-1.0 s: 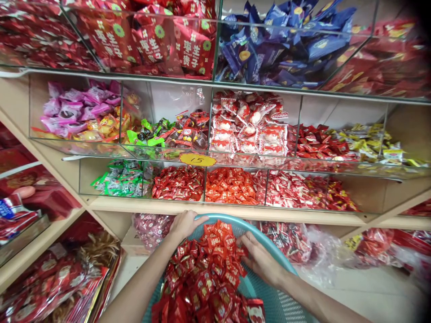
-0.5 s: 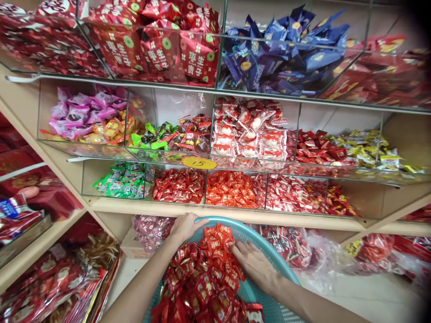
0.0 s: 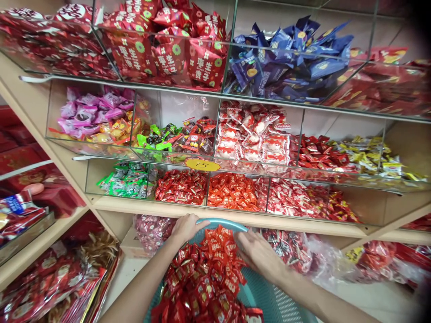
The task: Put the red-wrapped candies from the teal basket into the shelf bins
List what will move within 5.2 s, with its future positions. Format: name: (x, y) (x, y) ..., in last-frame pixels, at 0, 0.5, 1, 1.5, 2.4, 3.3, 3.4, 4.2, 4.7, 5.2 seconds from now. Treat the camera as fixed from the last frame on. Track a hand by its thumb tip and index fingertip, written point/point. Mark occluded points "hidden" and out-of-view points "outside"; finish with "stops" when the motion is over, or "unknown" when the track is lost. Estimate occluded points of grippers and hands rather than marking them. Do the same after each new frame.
teal plastic basket: (230, 282) (229, 272) (227, 274) (222, 278) (225, 292) (226, 288) (227, 288) (228, 284) (229, 286) (226, 290)
small red-orange wrapped candy: hidden hidden (240, 196) (229, 217) (245, 259) (242, 260) (242, 260) hidden hidden hidden
small red-orange wrapped candy: hidden hidden hidden hidden hidden hidden hidden (248, 203) (240, 218) (232, 234)
right hand: (244, 247)/(238, 242) (233, 198)/(238, 194) (241, 194)/(238, 195) (237, 223)/(236, 221) (248, 255)/(251, 258) unknown

